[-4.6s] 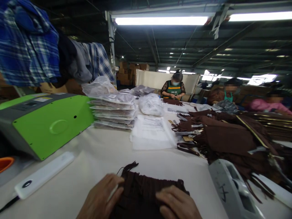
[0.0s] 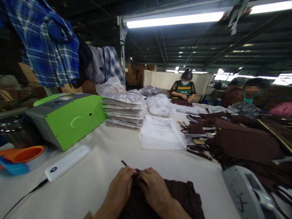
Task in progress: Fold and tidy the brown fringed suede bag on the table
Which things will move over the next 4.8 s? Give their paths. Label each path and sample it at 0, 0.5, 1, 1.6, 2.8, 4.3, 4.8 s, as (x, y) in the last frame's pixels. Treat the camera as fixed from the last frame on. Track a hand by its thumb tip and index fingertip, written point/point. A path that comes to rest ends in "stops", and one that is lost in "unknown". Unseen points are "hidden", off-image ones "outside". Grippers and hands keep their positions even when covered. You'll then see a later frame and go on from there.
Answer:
brown fringed suede bag: (157, 198) (155, 198) (159, 197) (159, 198) (162, 199) (162, 212) (162, 207)
left hand: (131, 176)/(137, 176) (133, 175)/(139, 175) (143, 200)/(144, 206) (119, 167)/(127, 165) (129, 182)/(134, 173) unknown
right hand: (142, 182)/(136, 183) (147, 168)/(146, 171) (146, 186)/(140, 182) (140, 192)/(135, 191) outside/(129, 203) (151, 190)/(144, 188) (151, 175)/(146, 165)

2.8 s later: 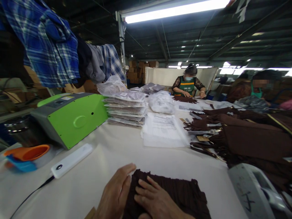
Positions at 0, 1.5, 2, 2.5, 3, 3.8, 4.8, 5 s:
brown fringed suede bag: (164, 197) (164, 211) (164, 205) (165, 206) (157, 203) (160, 207) (161, 203) (161, 203)
right hand: (136, 217)/(131, 201) (153, 188)/(146, 187) (152, 174)/(148, 164) (146, 198)/(142, 191) (153, 167)/(151, 167) (150, 194)/(144, 192) (152, 188)/(150, 189) (150, 188)/(147, 192)

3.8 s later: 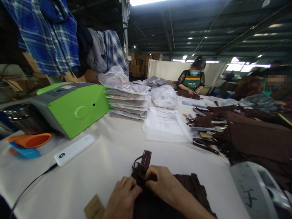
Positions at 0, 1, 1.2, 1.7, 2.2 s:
left hand: (134, 195)/(141, 192) (134, 167)/(139, 161) (136, 166)/(141, 166) (145, 182)/(151, 181) (137, 175)/(140, 175)
right hand: (152, 185)/(146, 183) (154, 179)/(151, 181) (152, 179)/(149, 183) (159, 177)/(155, 177) (146, 183)/(146, 189)

